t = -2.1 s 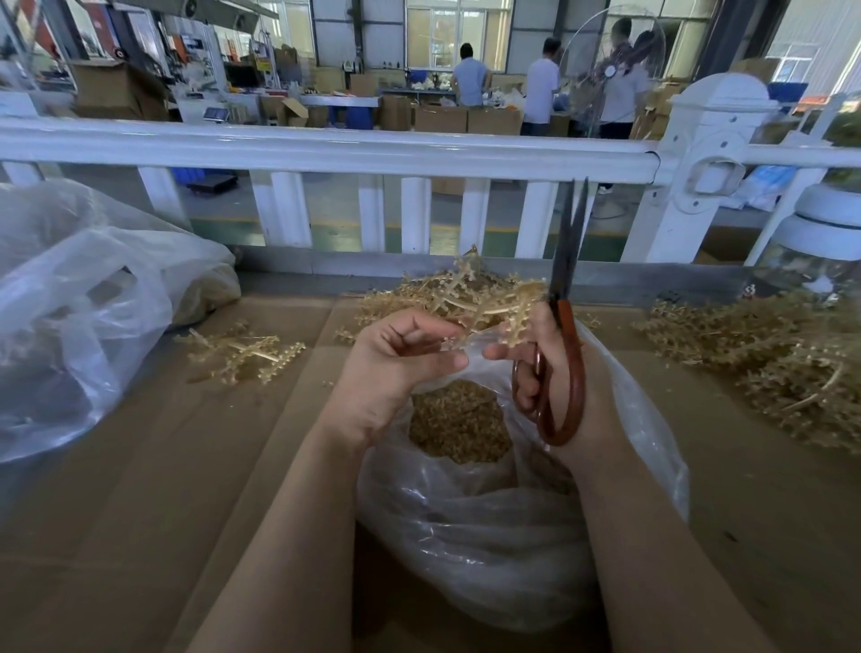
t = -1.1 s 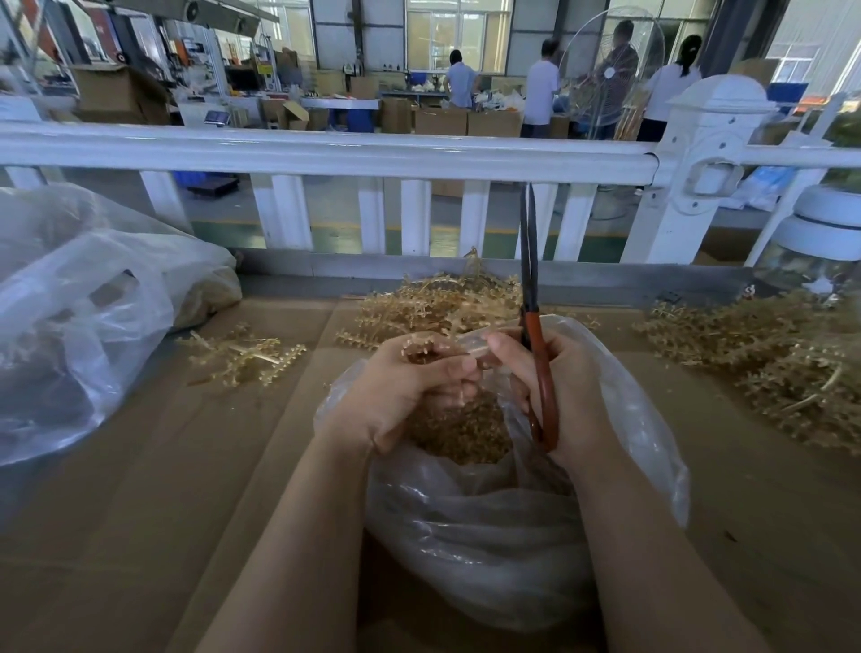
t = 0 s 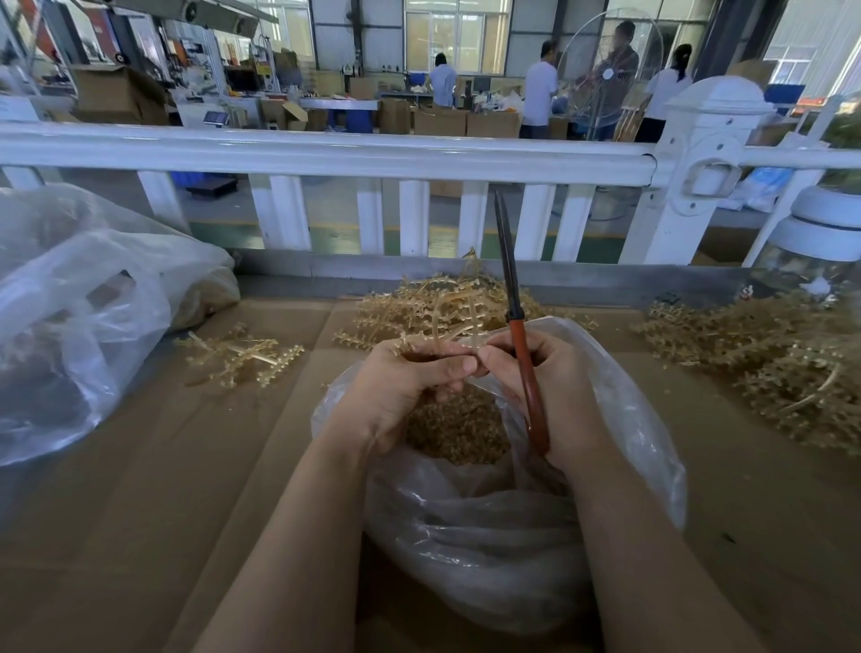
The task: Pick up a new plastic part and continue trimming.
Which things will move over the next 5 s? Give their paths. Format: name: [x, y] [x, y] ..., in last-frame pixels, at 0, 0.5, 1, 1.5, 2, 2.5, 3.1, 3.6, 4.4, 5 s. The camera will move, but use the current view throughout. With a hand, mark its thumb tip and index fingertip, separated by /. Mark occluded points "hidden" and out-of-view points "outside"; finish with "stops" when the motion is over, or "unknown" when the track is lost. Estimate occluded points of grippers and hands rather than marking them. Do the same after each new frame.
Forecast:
red-handled scissors: [518, 326] [491, 338] [472, 349] [472, 348] [472, 350] [474, 348] [474, 348] [492, 332] [525, 319] [496, 332]
gold plastic sprue with small parts: [444, 337] [398, 300] [391, 289] [392, 289] [390, 289] [397, 288] [397, 289] [433, 330] [438, 371] [431, 355]
left hand: [478, 368]/[477, 362] [432, 323]/[427, 313] [424, 319]/[417, 310] [425, 320]/[423, 309] [423, 320]/[420, 307] [435, 326]/[435, 322] [432, 324]/[430, 310] [466, 351]/[463, 346] [465, 349]/[460, 351] [445, 332]/[451, 337]
right hand: [479, 348]/[478, 347] [452, 357]/[480, 353] [441, 378]/[471, 355] [442, 379]/[470, 360] [440, 380]/[470, 368] [443, 374]/[478, 361] [441, 375]/[474, 362] [467, 349]/[474, 376] [488, 346]/[489, 347] [463, 350]/[478, 358]

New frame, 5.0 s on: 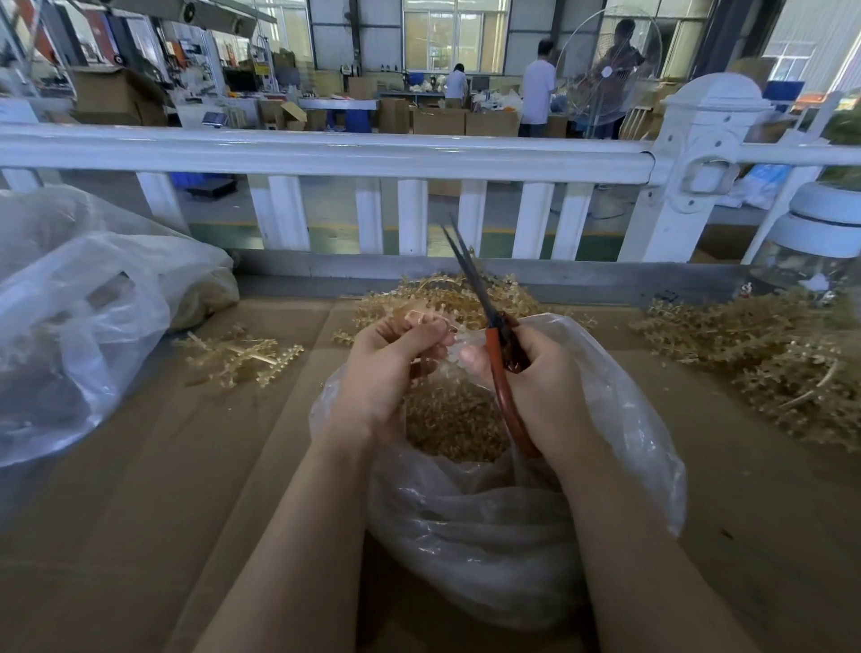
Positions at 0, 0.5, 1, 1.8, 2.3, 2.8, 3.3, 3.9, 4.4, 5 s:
red-handled scissors: [495, 330] [474, 345] stops
gold plastic sprue with small parts: [430, 353] [409, 343] [408, 344] [404, 343] [407, 350] [406, 350] [409, 356] [410, 355] [413, 359] [417, 361]
left hand: [445, 330]/[450, 335] [427, 315]/[430, 318] [418, 321]/[429, 317] [415, 324]/[422, 317] [417, 323]/[426, 321] [411, 317]/[417, 323] [428, 329]/[433, 332] [414, 322]/[423, 325] [421, 327]/[423, 323] [425, 334]/[425, 330]
right hand: [463, 348]/[477, 356] [444, 371]/[471, 350] [441, 375]/[469, 357] [442, 377]/[466, 361] [447, 373]/[474, 361] [448, 373]/[472, 362] [450, 371]/[475, 357] [450, 372]/[475, 362] [449, 374]/[478, 363] [454, 369]/[478, 352]

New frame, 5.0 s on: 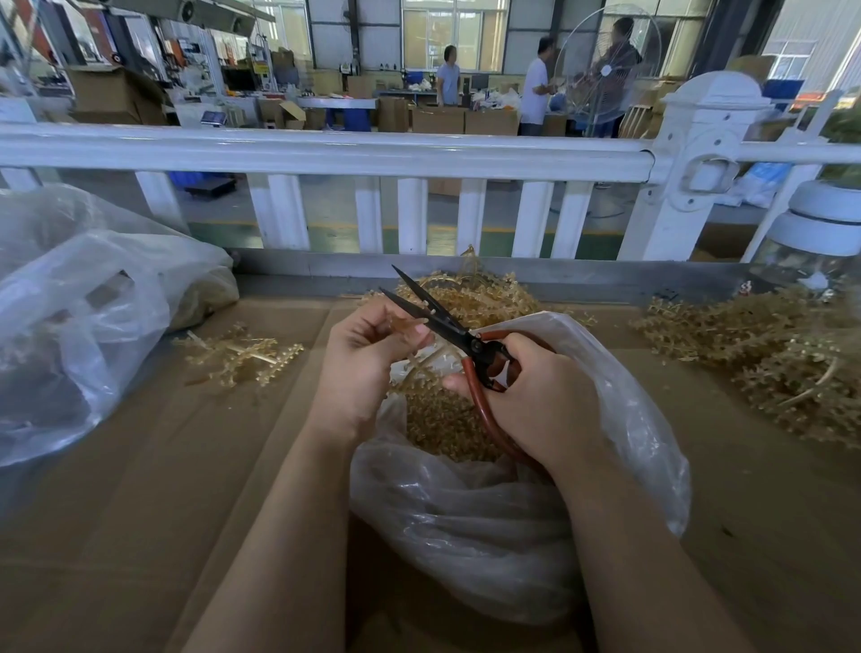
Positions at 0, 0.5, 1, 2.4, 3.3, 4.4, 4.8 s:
red-handled scissors: [474, 347] [472, 350] [472, 350] [490, 336] [557, 311] [475, 343] [472, 347]
gold plastic sprue with small parts: [417, 359] [417, 359] [418, 362] [422, 365] [468, 340] [410, 303] [394, 280]
left hand: [425, 333]/[424, 329] [418, 326]/[422, 328] [426, 334]/[431, 333] [424, 328]/[425, 339] [475, 377]/[482, 372] [441, 331]/[434, 326] [426, 322]/[424, 323]
right hand: [453, 368]/[477, 351] [446, 375]/[473, 361] [446, 377]/[466, 348] [454, 357]/[476, 369] [516, 315]/[506, 339] [451, 361]/[472, 360] [446, 373]/[471, 350]

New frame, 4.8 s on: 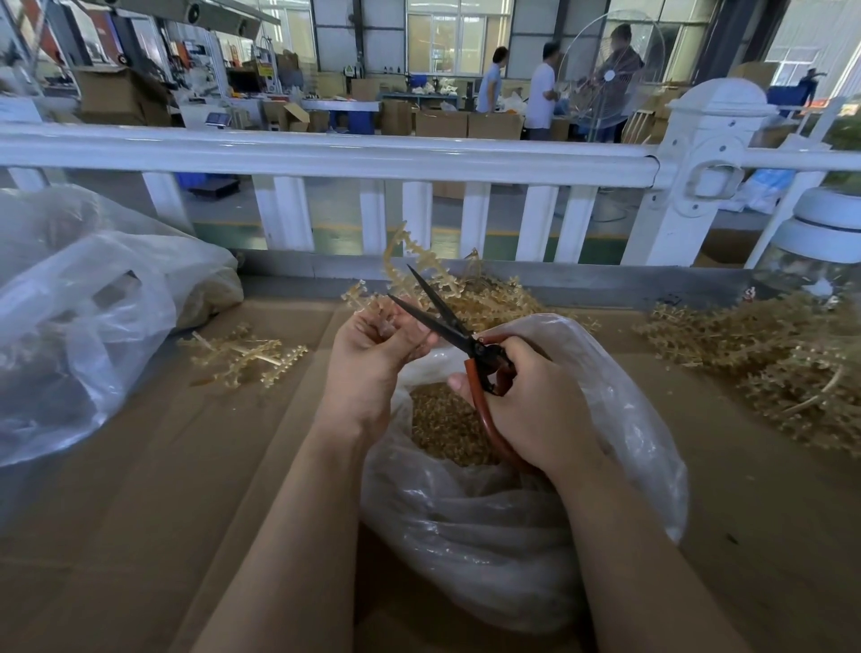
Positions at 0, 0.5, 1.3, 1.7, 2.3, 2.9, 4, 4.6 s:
left hand: [432, 325]/[430, 326] [431, 325]/[432, 314] [434, 327]/[431, 326] [434, 330]/[435, 324] [435, 332]/[429, 340] [434, 331]/[438, 336] [433, 333]/[428, 341] [414, 315]/[418, 321]

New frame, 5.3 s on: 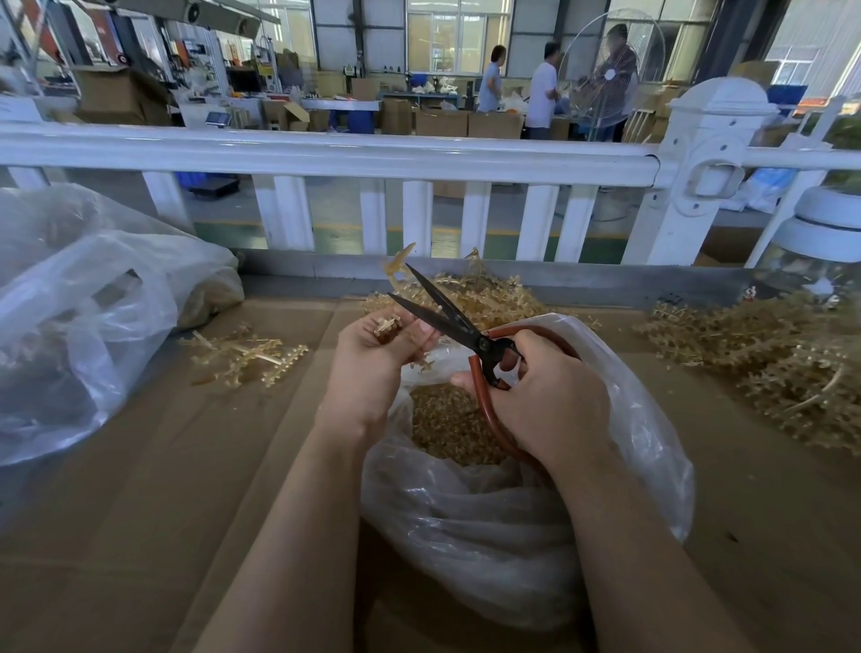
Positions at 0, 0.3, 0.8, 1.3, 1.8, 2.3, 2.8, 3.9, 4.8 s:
red-handled scissors: [482, 347] [481, 347] [482, 347] [494, 334] [498, 334] [476, 355] stops
gold plastic sprue with small parts: [404, 307] [403, 306] [407, 304] [436, 320] [442, 341] [415, 336] [425, 345] [417, 348] [416, 350]
left hand: [426, 331]/[428, 336] [425, 325]/[425, 332] [426, 323]/[428, 332] [452, 341]/[450, 339] [443, 328]/[440, 344] [410, 313]/[416, 328] [417, 319]/[430, 332] [421, 331]/[429, 332] [424, 333]/[421, 315]
right hand: [456, 370]/[493, 362] [453, 367]/[499, 371] [453, 369]/[496, 375] [464, 355]/[473, 364] [470, 351]/[480, 360] [452, 372]/[478, 361] [455, 375]/[487, 368] [452, 377]/[487, 375] [451, 378]/[479, 368]

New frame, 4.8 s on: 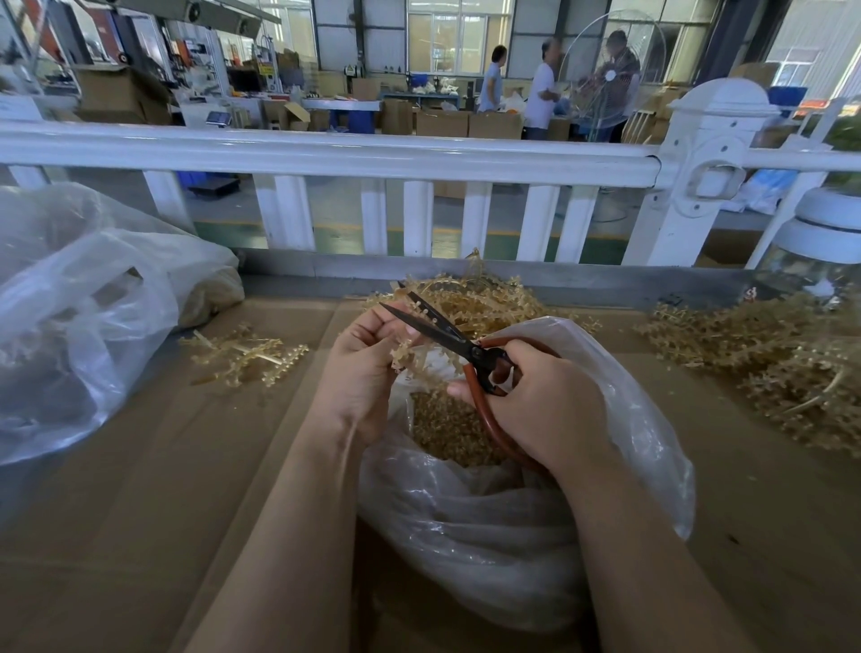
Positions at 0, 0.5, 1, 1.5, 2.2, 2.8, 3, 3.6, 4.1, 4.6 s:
gold plastic sprue with small parts: [417, 350] [416, 350] [416, 351] [415, 351] [420, 354] [415, 357] [415, 357] [422, 351] [432, 357] [438, 356]
left hand: [425, 333]/[423, 315] [420, 322]/[424, 312] [426, 324]/[424, 312] [432, 325]/[427, 311] [429, 330]/[427, 314] [432, 331]/[427, 306] [437, 336]/[428, 308] [425, 325]/[425, 324] [427, 328]/[433, 331] [434, 327]/[438, 338]
right hand: [452, 378]/[480, 368] [451, 375]/[482, 366] [455, 376]/[486, 375] [452, 375]/[479, 369] [451, 377]/[478, 365] [452, 382]/[463, 360] [451, 382]/[464, 361] [452, 376]/[473, 359] [452, 375]/[478, 357] [449, 379]/[481, 372]

